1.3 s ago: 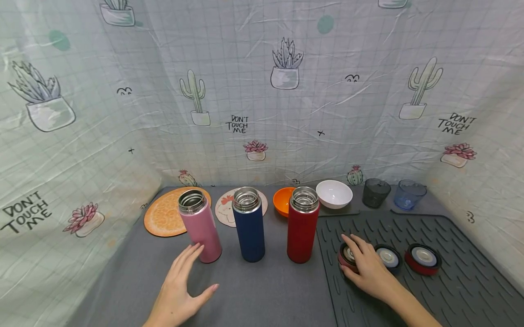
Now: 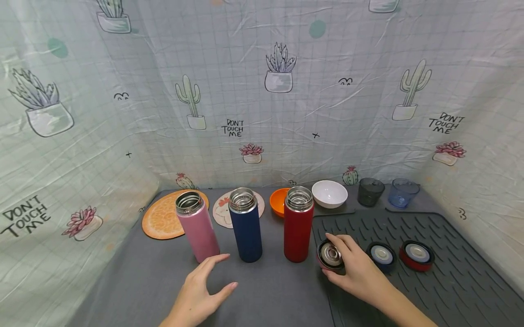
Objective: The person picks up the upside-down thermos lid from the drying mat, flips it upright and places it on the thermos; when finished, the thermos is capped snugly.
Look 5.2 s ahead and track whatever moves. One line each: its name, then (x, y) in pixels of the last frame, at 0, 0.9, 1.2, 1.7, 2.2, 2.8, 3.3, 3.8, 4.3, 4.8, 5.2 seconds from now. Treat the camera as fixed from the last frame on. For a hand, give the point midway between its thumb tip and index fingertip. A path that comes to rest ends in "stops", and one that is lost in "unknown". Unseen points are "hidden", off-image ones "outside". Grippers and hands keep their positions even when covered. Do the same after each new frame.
pink thermos lid with steel top: (331, 255) (277, 281) (268, 286) (265, 285) (259, 269) (267, 276) (265, 267) (241, 245) (216, 234) (192, 210) (190, 203)
left hand: (233, 270) (262, 277) (265, 282) (261, 281) (255, 271) (262, 286) (244, 263) (192, 217) (192, 219) (195, 222) (197, 225)
right hand: (323, 254) (268, 282) (260, 288) (258, 286) (266, 270) (264, 276) (261, 265) (238, 244) (212, 233) (189, 209) (185, 201)

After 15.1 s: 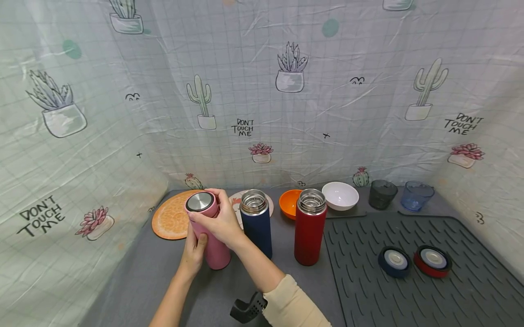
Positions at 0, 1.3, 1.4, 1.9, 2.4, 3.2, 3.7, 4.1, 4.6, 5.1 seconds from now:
navy blue thermos lid: (395, 262) (395, 262) (395, 262) (395, 262) (396, 259) (378, 262) (341, 265) (299, 282) (279, 283) (278, 278)
left hand: (200, 220) (184, 237) (187, 244) (243, 276) (265, 278) (265, 279) (272, 278) (286, 281) (281, 278) (277, 278)
right hand: (197, 203) (276, 258) (292, 259) (363, 249) (389, 256) (373, 259) (332, 266) (292, 282) (273, 284) (278, 271)

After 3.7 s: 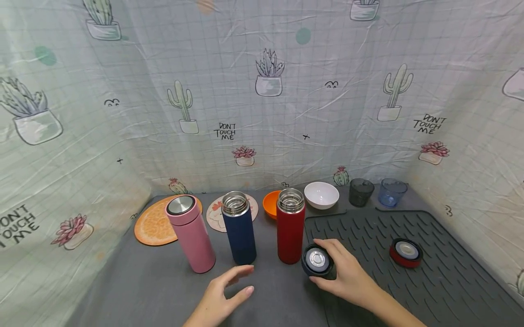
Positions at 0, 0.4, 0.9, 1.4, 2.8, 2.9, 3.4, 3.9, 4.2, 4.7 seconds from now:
navy blue thermos lid: (318, 261) (278, 278) (258, 281) (257, 275) (248, 228) (243, 219) (234, 196) stops
left hand: (252, 277) (267, 279) (261, 276) (256, 276) (222, 227) (223, 220) (228, 208) (233, 207) stops
right hand: (310, 261) (270, 279) (252, 282) (256, 269) (245, 227) (240, 219) (232, 195) stops

